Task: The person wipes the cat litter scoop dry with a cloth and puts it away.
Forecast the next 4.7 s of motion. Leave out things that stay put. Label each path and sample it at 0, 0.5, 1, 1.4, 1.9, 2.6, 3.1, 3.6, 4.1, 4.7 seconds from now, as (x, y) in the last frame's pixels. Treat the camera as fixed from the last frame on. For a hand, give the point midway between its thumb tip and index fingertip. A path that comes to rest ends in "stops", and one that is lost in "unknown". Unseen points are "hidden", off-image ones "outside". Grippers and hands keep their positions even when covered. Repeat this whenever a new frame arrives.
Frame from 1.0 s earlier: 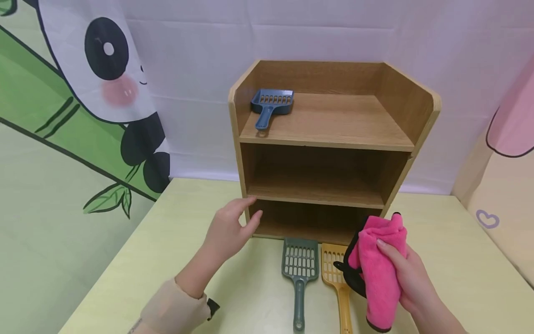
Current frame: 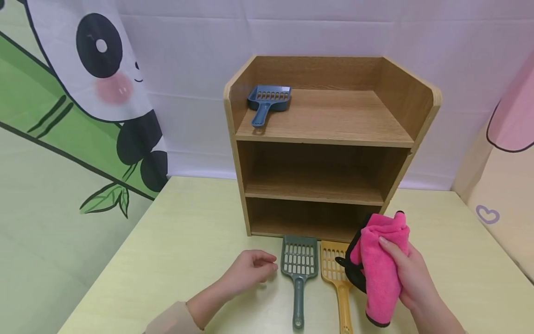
green litter scoop: (299, 272) (299, 272) (300, 272) (297, 272) (283, 263) (279, 257) (281, 253) (290, 241) (311, 246) (314, 241)
pink cloth with black trim: (378, 265) (377, 264) (377, 264) (378, 265) (378, 265) (377, 265) (374, 266) (364, 267) (355, 267) (356, 264)
left hand: (270, 262) (279, 277) (290, 283) (287, 277) (264, 263) (255, 253) (256, 253) (257, 246) (277, 247) (288, 242)

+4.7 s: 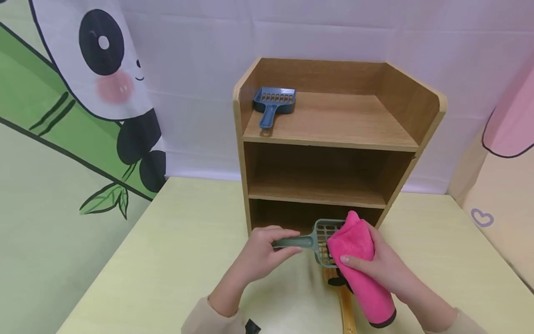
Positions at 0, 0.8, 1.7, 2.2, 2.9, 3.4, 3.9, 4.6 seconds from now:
green litter scoop: (320, 242) (315, 240) (316, 257) (316, 256) (311, 247) (313, 255) (309, 247) (312, 256)
pink cloth with black trim: (360, 265) (361, 252) (340, 248) (348, 249) (356, 249) (346, 250) (356, 250) (345, 253)
left hand: (294, 243) (289, 244) (290, 252) (291, 252) (282, 245) (288, 250) (281, 244) (288, 251)
right hand: (342, 237) (344, 229) (306, 240) (311, 240) (322, 233) (309, 238) (324, 233) (312, 240)

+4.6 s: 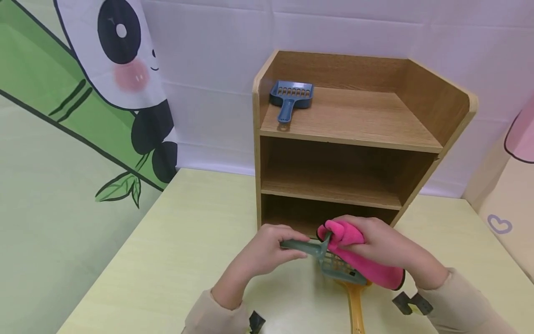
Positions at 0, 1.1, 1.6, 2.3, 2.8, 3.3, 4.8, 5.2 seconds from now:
green litter scoop: (325, 255) (327, 248) (327, 261) (324, 250) (325, 260) (326, 255) (342, 228) (338, 227)
pink cloth with black trim: (359, 253) (370, 255) (358, 260) (369, 258) (362, 261) (362, 258) (354, 246) (375, 238)
left hand: (301, 248) (300, 245) (303, 253) (296, 245) (302, 253) (300, 248) (317, 241) (314, 239)
right hand: (324, 238) (341, 236) (326, 244) (341, 238) (329, 244) (336, 237) (357, 219) (381, 214)

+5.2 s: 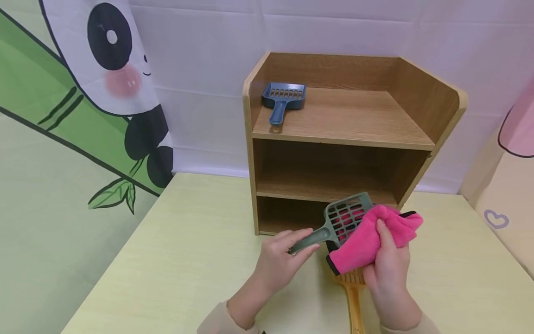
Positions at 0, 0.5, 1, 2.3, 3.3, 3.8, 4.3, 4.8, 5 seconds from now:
green litter scoop: (333, 227) (338, 229) (334, 228) (334, 228) (333, 226) (334, 226) (322, 232) (320, 241) (314, 228)
pink cloth with black trim: (371, 238) (351, 247) (375, 235) (352, 246) (350, 246) (358, 244) (363, 243) (361, 250) (358, 250)
left hand: (309, 240) (315, 242) (309, 239) (309, 239) (307, 237) (307, 239) (294, 239) (291, 242) (288, 234)
right hand: (376, 213) (356, 219) (380, 213) (357, 219) (353, 220) (363, 216) (356, 216) (343, 224) (342, 224)

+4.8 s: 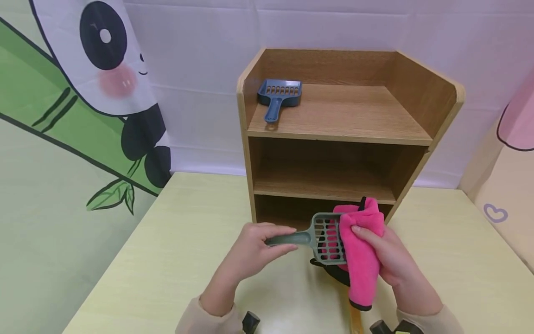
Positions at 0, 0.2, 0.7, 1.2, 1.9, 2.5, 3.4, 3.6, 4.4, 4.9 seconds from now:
green litter scoop: (318, 238) (312, 226) (322, 235) (318, 229) (321, 231) (322, 232) (319, 229) (319, 228) (325, 237) (328, 239)
pink cloth with black trim: (360, 247) (356, 247) (363, 243) (364, 249) (370, 250) (363, 248) (367, 250) (374, 243) (360, 230) (368, 237)
left hand: (288, 240) (285, 233) (292, 238) (290, 233) (292, 234) (293, 235) (291, 232) (290, 232) (300, 239) (303, 240)
right hand: (341, 221) (340, 221) (347, 217) (346, 223) (351, 224) (348, 223) (349, 224) (361, 213) (324, 232) (338, 232)

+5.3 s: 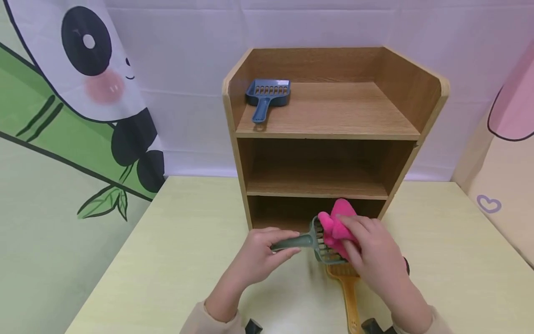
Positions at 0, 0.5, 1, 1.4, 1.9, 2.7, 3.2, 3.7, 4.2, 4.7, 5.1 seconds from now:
pink cloth with black trim: (350, 234) (355, 236) (345, 237) (352, 235) (350, 236) (351, 230) (350, 238) (348, 247) (355, 246) (355, 247) (362, 242)

